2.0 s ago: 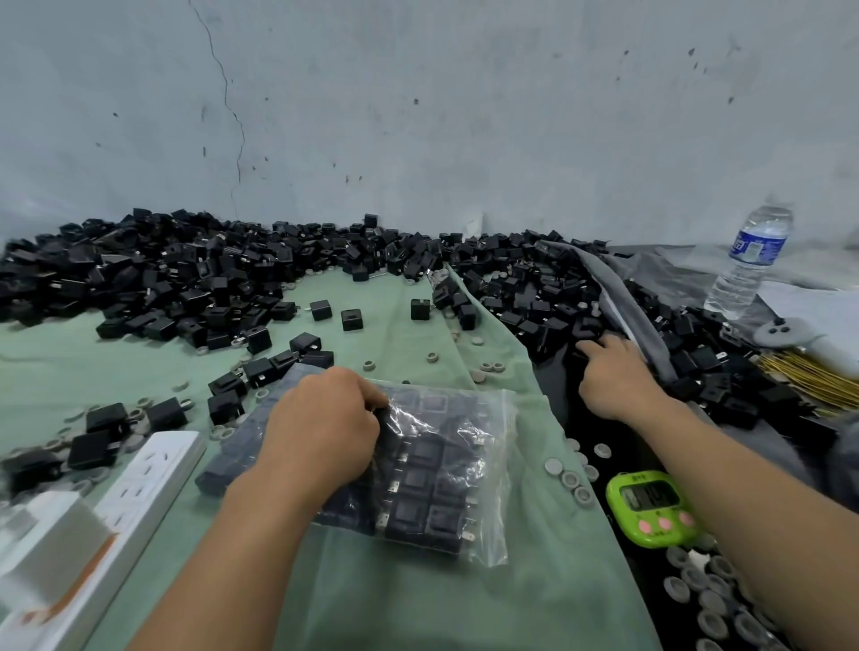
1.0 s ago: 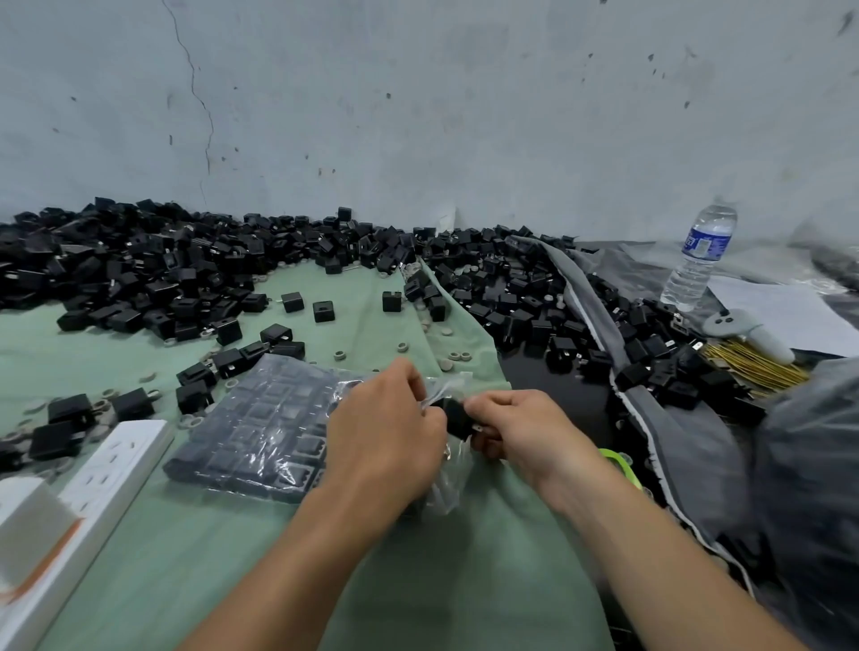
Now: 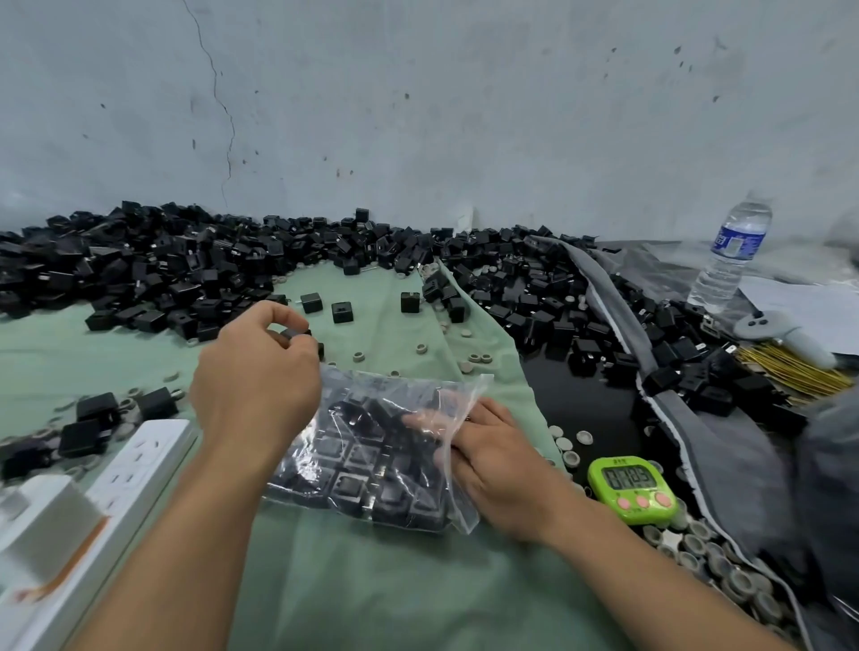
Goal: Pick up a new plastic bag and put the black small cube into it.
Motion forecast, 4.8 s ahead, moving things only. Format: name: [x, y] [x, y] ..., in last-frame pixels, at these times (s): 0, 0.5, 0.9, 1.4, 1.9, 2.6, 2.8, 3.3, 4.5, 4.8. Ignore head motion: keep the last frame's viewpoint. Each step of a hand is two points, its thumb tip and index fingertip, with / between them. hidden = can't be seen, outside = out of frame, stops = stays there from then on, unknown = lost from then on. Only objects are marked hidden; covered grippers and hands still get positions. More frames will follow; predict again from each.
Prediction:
small black cube: [389, 421] [374, 409] hidden hidden hidden hidden hidden hidden hidden hidden
small black cube: [584, 356] [584, 356] [574, 355] [562, 355] [473, 423] [429, 437] [416, 441] [381, 451] hidden hidden
left hand: [297, 335]/[306, 331] [323, 347]/[331, 337] [375, 410]/[392, 420] [338, 376]/[349, 380] [449, 420]/[426, 440] [469, 446]/[455, 468] [363, 396]/[363, 425] [357, 450]/[346, 478] [467, 450]/[465, 464] [490, 459]/[433, 480]
right hand: [434, 437]/[401, 406] [427, 437]/[390, 398] [583, 364]/[556, 351] [568, 370]/[555, 364] [477, 423]/[477, 413] [449, 432]/[445, 431] [434, 424]/[436, 442] [410, 463]/[378, 436] [404, 450]/[380, 418] [509, 413]/[480, 409]

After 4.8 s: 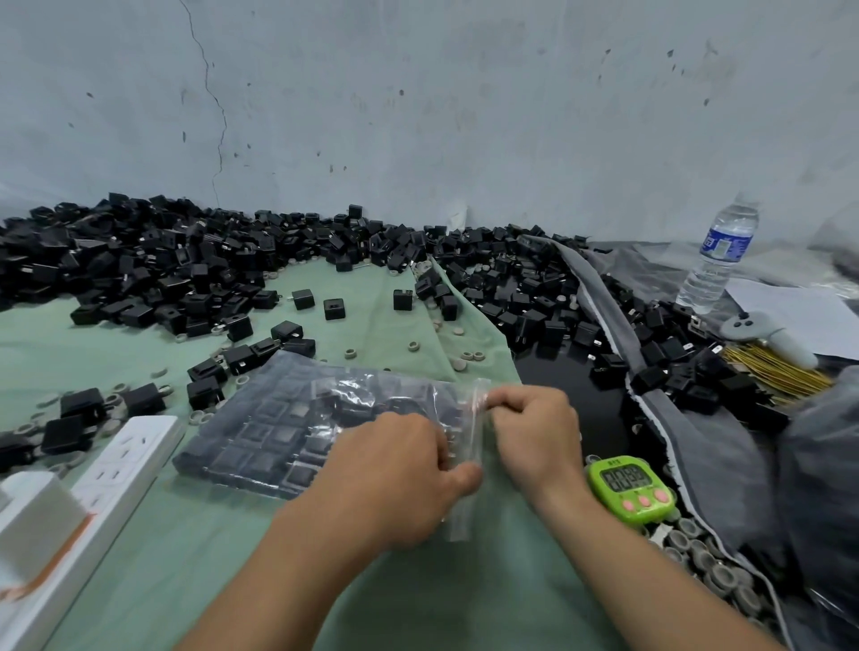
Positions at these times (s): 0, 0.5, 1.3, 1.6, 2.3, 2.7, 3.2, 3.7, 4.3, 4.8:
small black cube: [552, 333] [529, 341] [501, 351] [501, 364] hidden hidden [359, 455] hidden hidden hidden
left hand: [482, 456]/[425, 476] [465, 453]/[431, 460] [457, 455]/[432, 465] [457, 455]/[432, 465] [468, 442]/[434, 462] [426, 443]/[418, 461] [308, 359]/[312, 380] [455, 453]/[418, 470] [400, 406]/[399, 435] [338, 405]/[378, 404]
right hand: [501, 410]/[472, 406] [520, 350]/[519, 310] [520, 369]/[507, 357] [509, 371]/[483, 355] [449, 451]/[444, 444] [427, 452]/[422, 464] [404, 477]/[369, 432] [429, 464]/[385, 447] [422, 442]/[391, 427] [617, 372]/[604, 335]

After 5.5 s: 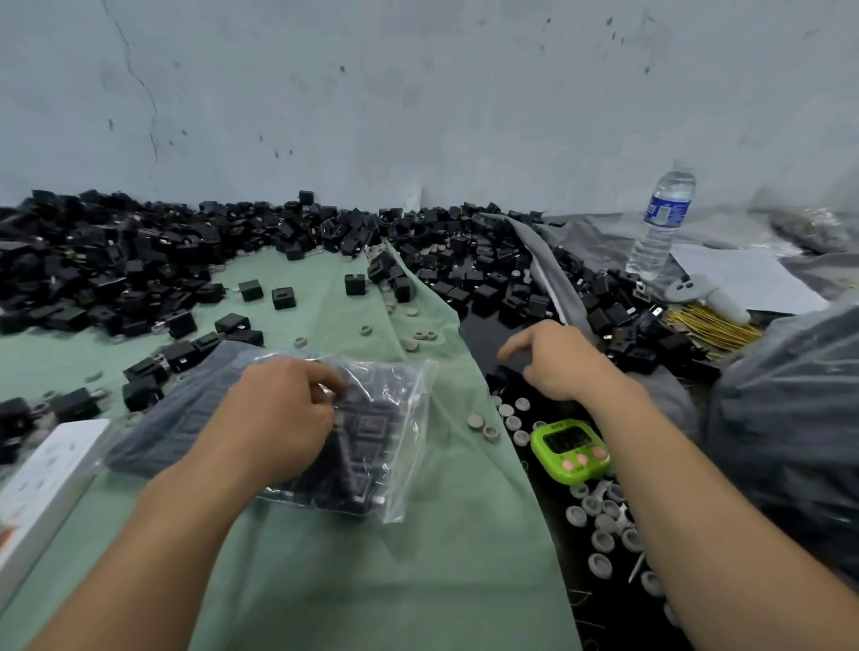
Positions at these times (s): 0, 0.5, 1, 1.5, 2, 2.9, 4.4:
small black cube: [531, 334] [514, 332] [432, 417] [362, 431] [285, 446] [281, 412] hidden
small black cube: hidden [503, 386] [503, 386] [503, 386] [503, 386] [503, 386] [423, 413]
left hand: [316, 399]/[350, 393] [427, 393]/[390, 421] [401, 403]/[388, 433] [379, 375]/[357, 423] [111, 280]/[166, 304] [216, 394]/[261, 345] [403, 390]/[377, 422]
right hand: [536, 368]/[502, 358] [507, 332]/[495, 316] [396, 439]/[401, 426] [381, 415]/[387, 436] [349, 468]/[311, 428] [323, 442]/[301, 397] [420, 438]/[432, 425]

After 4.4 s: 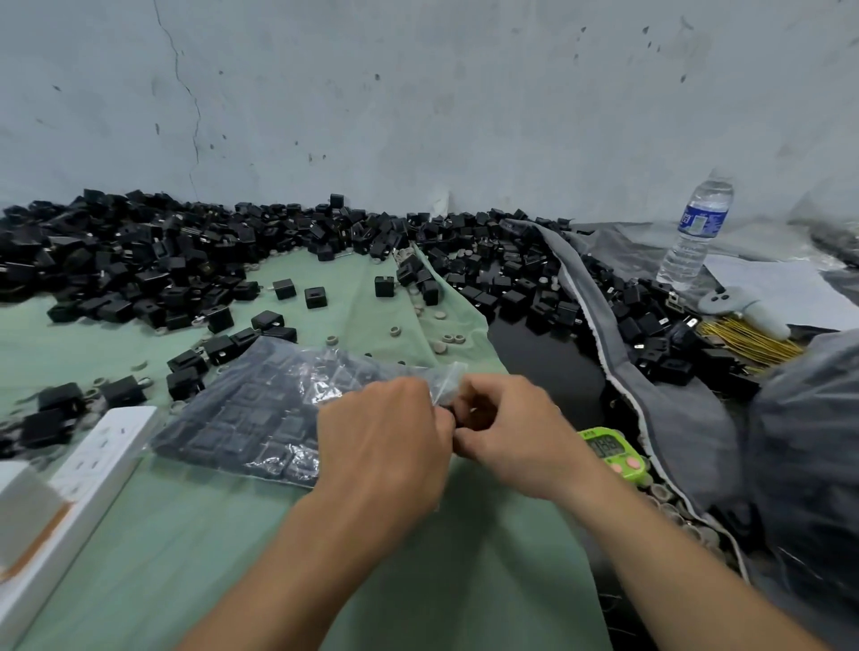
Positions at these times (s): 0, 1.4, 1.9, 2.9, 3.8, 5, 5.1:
small black cube: hidden hidden hidden hidden [538, 349] [464, 388] [459, 377]
left hand: [436, 390]/[410, 420] [440, 398]/[418, 428] [376, 379]/[344, 330] [391, 374]/[359, 328] [431, 361]/[415, 374] [399, 392]/[384, 402] [398, 393]/[382, 401]
right hand: [451, 438]/[464, 426] [404, 462]/[374, 428] [496, 380]/[473, 385] [602, 336]/[594, 313] [487, 337]/[520, 379] [440, 420]/[438, 373] [449, 400]/[451, 363]

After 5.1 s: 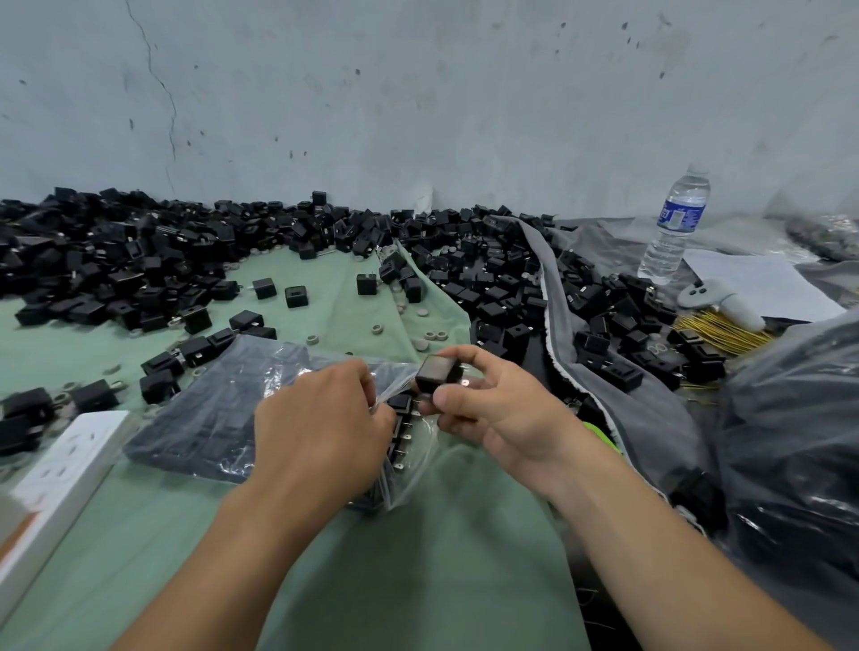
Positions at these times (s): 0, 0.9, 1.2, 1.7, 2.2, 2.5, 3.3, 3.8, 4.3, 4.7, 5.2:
small black cube: [438, 375] [411, 386] [402, 390] [336, 406] [327, 399] [330, 397] [340, 405] [344, 413] [344, 412] [345, 415] hidden
left hand: [377, 391]/[360, 400] [379, 387]/[373, 404] [380, 396]/[379, 404] [214, 317]/[240, 314] [266, 391]/[289, 366] [298, 403]/[320, 343] [323, 401]/[320, 346] [326, 400]/[316, 377] [321, 399]/[325, 402] [322, 399]/[318, 405] [440, 444]/[398, 428]
right hand: [428, 398]/[430, 360] [400, 413]/[373, 405] [384, 444]/[352, 430] [383, 434]/[339, 396] [365, 430]/[345, 381] [366, 434]/[341, 386] [351, 435]/[340, 382] [349, 437]/[336, 376] [353, 436]/[335, 405] [362, 423]/[356, 384] [493, 428]/[474, 417]

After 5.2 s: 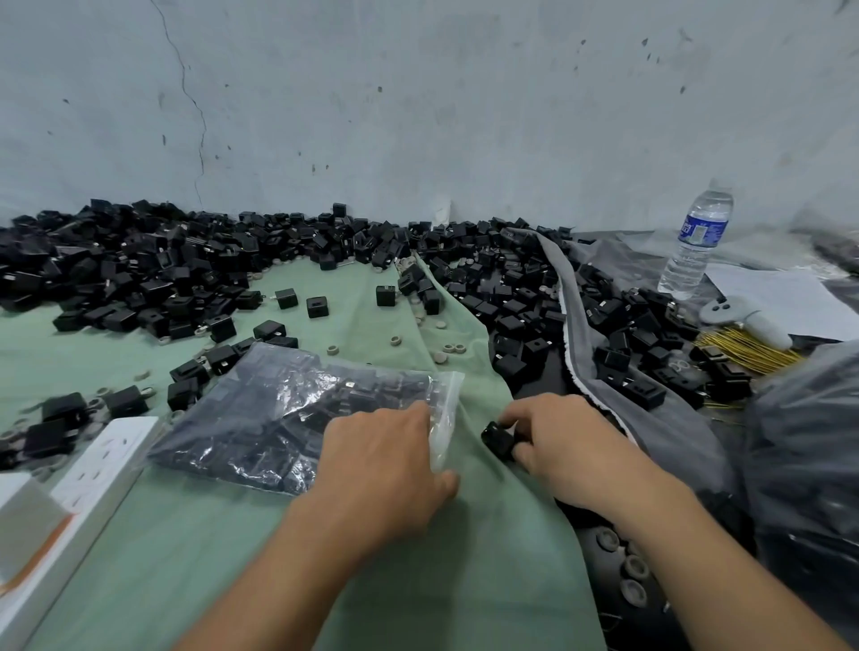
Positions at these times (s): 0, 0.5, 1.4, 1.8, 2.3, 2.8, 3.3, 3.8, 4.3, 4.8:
clear zip bag of black cubes: [309, 424] [308, 426] [301, 425] [316, 436] [320, 437] [321, 440] [304, 430] stops
small black cube: [501, 440] [494, 432] [401, 443] [355, 448] hidden hidden hidden hidden hidden hidden
small black cube: [510, 368] [510, 368] [510, 368] [510, 368] [510, 368] [510, 368] [510, 366] [508, 368] [440, 415] hidden
left hand: [461, 458]/[418, 441] [418, 416]/[396, 432] [439, 414]/[415, 429] [213, 291]/[260, 322] [245, 299]/[278, 323] [279, 307]/[303, 328] [434, 431]/[400, 429] [393, 418]/[382, 434] [396, 415]/[393, 439] [403, 411]/[403, 430]
right hand: [513, 444]/[493, 431] [487, 447]/[488, 417] [405, 426]/[421, 443] [390, 466]/[363, 435] [383, 444]/[370, 394] [389, 444]/[371, 392] [544, 378]/[512, 348] [499, 376]/[490, 356] [458, 447]/[436, 400] [389, 444]/[394, 424]

